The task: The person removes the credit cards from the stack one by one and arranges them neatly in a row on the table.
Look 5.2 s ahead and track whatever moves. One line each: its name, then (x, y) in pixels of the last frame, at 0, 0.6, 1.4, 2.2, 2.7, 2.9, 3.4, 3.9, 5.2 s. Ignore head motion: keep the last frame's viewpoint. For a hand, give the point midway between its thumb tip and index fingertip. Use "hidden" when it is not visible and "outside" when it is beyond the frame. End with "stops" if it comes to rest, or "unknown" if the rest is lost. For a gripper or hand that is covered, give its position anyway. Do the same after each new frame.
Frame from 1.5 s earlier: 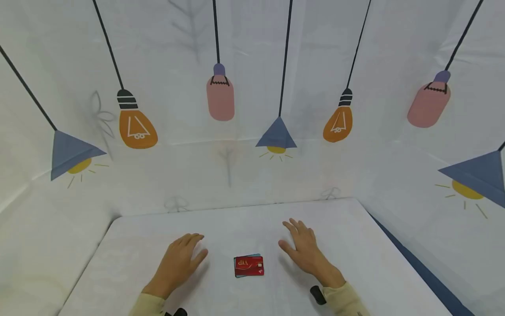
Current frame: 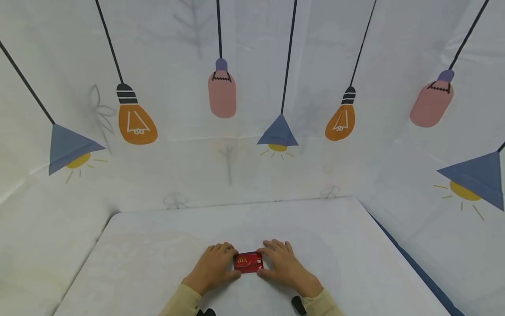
red VIP card: (248, 262) (244, 262) (219, 274) (191, 282) (185, 287) (187, 288) (190, 288) (189, 282) (189, 282)
left hand: (239, 267) (234, 267) (210, 280) (174, 291) (162, 298) (161, 301) (162, 300) (176, 291) (239, 269)
right hand: (258, 266) (255, 268) (229, 279) (194, 286) (181, 293) (181, 296) (180, 296) (189, 286) (262, 265)

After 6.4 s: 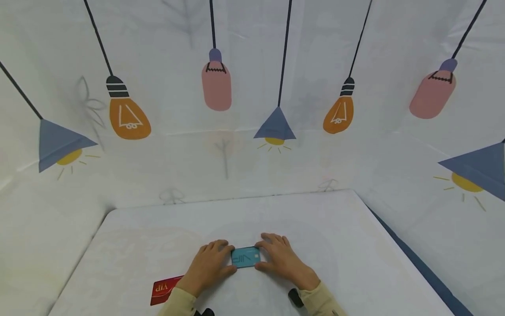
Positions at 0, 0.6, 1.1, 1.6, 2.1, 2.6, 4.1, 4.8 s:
teal VIP card: (245, 257) (238, 254) (223, 265) (212, 281) (209, 282) (210, 281) (219, 283) (219, 283)
left hand: (234, 262) (226, 260) (209, 271) (199, 287) (197, 290) (197, 289) (234, 263) (241, 261)
right hand: (255, 260) (248, 257) (233, 268) (221, 285) (219, 289) (219, 287) (256, 258) (260, 258)

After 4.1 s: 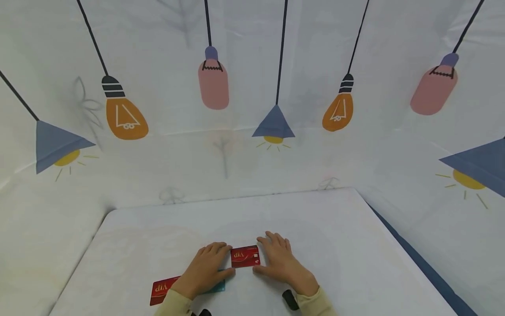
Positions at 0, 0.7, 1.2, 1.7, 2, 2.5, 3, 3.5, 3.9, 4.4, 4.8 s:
red VIP card: (245, 256) (247, 256) (244, 255) (243, 255) (244, 254) (244, 253) (243, 253) (242, 264) (241, 272) (244, 275) (245, 276)
left hand: (232, 262) (240, 261) (239, 259) (238, 259) (239, 259) (238, 256) (236, 257) (235, 269) (234, 277) (238, 281) (239, 284)

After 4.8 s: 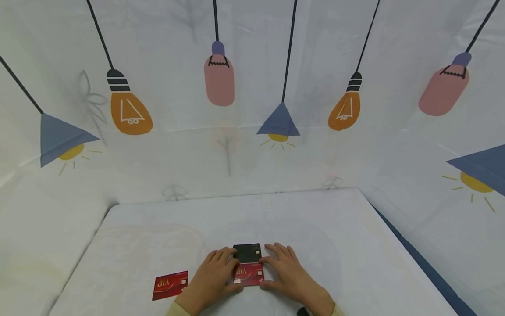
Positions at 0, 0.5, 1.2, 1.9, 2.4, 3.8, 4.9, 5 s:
left hand: (242, 282) (241, 281) (241, 282) (239, 275) (232, 260) (235, 257) stops
right hand: (260, 279) (259, 279) (259, 280) (261, 271) (258, 259) (257, 257) stops

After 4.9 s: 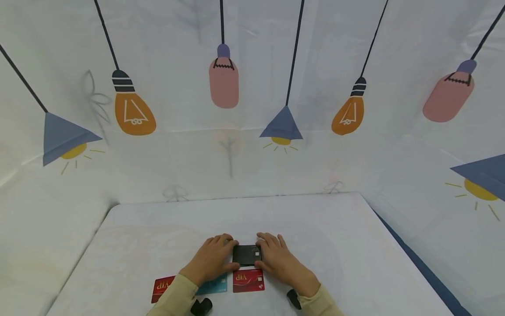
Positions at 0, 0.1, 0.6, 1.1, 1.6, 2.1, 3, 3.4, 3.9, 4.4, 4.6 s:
plain black card: (247, 255) (247, 254) (246, 253) (254, 252) (262, 257) (275, 267) (286, 273) (285, 274) (281, 277) stops
left hand: (239, 257) (239, 257) (239, 256) (247, 255) (254, 261) (266, 271) (276, 279) (276, 279) (271, 268) (247, 259) (242, 260)
right hand: (256, 258) (256, 257) (256, 257) (262, 256) (270, 262) (282, 270) (291, 276) (291, 277) (291, 269) (278, 261) (271, 259)

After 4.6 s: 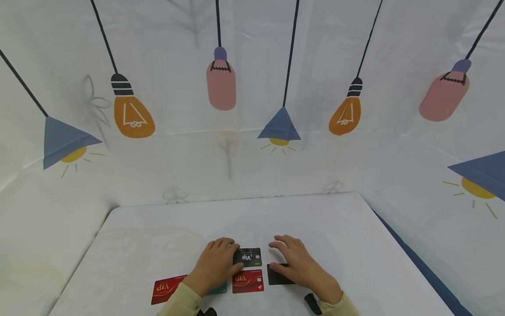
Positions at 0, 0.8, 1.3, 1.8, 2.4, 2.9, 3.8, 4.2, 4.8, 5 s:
black card with white VIP lettering: (247, 257) (247, 255) (245, 253) (244, 252) (243, 253) (241, 252) (248, 256) (251, 257) (269, 256) (274, 258)
left hand: (241, 260) (237, 259) (235, 254) (234, 254) (234, 256) (233, 256) (237, 258) (242, 259) (259, 261) (265, 264)
right hand: (270, 260) (258, 261) (253, 260) (252, 259) (252, 260) (251, 259) (255, 261) (260, 262) (279, 260) (285, 263)

